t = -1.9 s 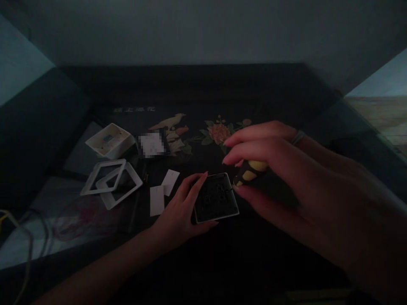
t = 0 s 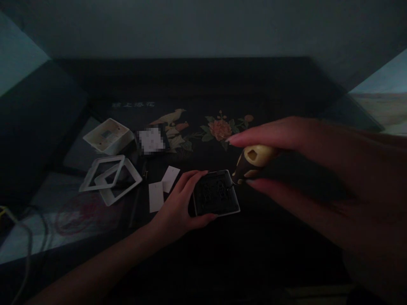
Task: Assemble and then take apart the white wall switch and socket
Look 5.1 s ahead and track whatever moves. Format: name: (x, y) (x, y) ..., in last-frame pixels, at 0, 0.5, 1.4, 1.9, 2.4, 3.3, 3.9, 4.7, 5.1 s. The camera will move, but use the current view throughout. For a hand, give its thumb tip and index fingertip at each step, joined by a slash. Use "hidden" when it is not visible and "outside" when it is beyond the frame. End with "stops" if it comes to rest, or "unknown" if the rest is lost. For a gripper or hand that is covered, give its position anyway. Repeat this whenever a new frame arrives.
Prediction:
yellow and black screwdriver: (248, 164) (252, 169) (248, 167) (244, 168) (247, 163) (254, 164) (253, 176) (259, 177) (260, 165)
right hand: (256, 167)/(232, 150) (250, 182)/(239, 163) (257, 187)/(233, 155) (244, 183)/(231, 156) (239, 173)/(240, 155) (245, 163)/(235, 161) (257, 170)/(226, 175) (262, 169)/(232, 173) (255, 170)/(236, 165)

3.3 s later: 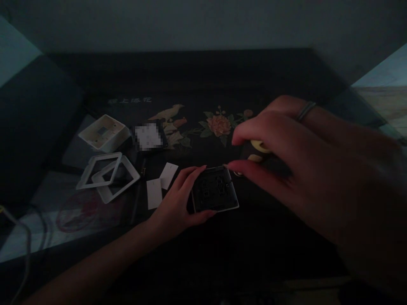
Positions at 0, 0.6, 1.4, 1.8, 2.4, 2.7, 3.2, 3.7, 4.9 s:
yellow and black screwdriver: (253, 158) (252, 170) (259, 170) (260, 158) (278, 149) (336, 131) (362, 125) (371, 119) hidden
left hand: (210, 207)/(206, 169) (211, 208)/(205, 168) (210, 207)/(205, 168) (211, 207)/(206, 167) (210, 192)/(220, 183) (223, 186)/(226, 183) (224, 180)/(222, 180) (223, 178)/(222, 176) (141, 152)/(142, 154)
right hand: (244, 157)/(233, 155) (257, 163)/(224, 169) (262, 163)/(230, 167) (255, 164)/(234, 159) (262, 157)/(245, 141) (309, 134)/(295, 122) (333, 123)/(327, 107) (327, 124)/(328, 106) unknown

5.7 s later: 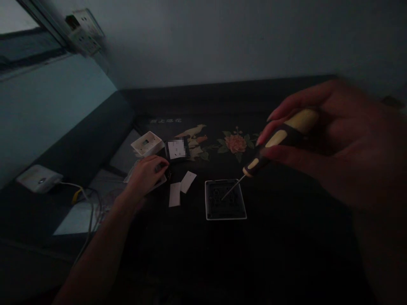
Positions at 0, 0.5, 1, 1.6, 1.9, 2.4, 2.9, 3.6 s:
yellow and black screwdriver: (275, 145) (266, 168) (192, 150) (192, 159) (193, 160) (200, 164) (200, 169) (196, 172)
left hand: (165, 167)/(168, 166) (239, 188)/(244, 138) (208, 157)/(213, 124) (200, 162)/(199, 151) (203, 163)/(201, 150) (207, 180)/(217, 149) (214, 181)/(215, 160) (211, 180)/(212, 162)
right hand: (256, 149)/(271, 122) (232, 188)/(265, 151) (229, 195)/(246, 142) (228, 222)/(221, 182) stops

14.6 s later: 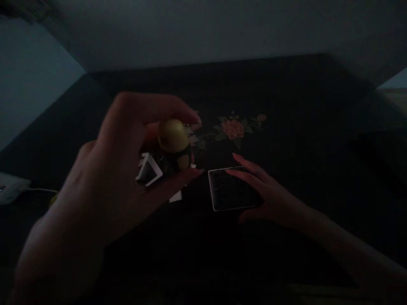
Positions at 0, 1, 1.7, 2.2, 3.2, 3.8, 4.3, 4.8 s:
yellow and black screwdriver: (180, 151) (120, 169) (137, 165) (119, 152) (143, 155) (205, 202) (152, 185) (154, 186)
black square switch module: (231, 189) (231, 189) (231, 189) (231, 189) (231, 189) (240, 182) (239, 181) (240, 179)
left hand: (188, 164)/(188, 120) (161, 174)/(175, 145) (167, 175)/(175, 143) (149, 163)/(155, 125) (165, 166)/(170, 133) (196, 206)/(212, 194) (158, 185)/(160, 174) (158, 186)/(163, 175)
right hand: (234, 211)/(227, 173) (223, 183)/(218, 184) (224, 186)/(220, 181) (220, 181)/(220, 184) (222, 172)/(218, 161) (238, 196)/(235, 160) (240, 187)/(234, 165) (243, 181)/(237, 170)

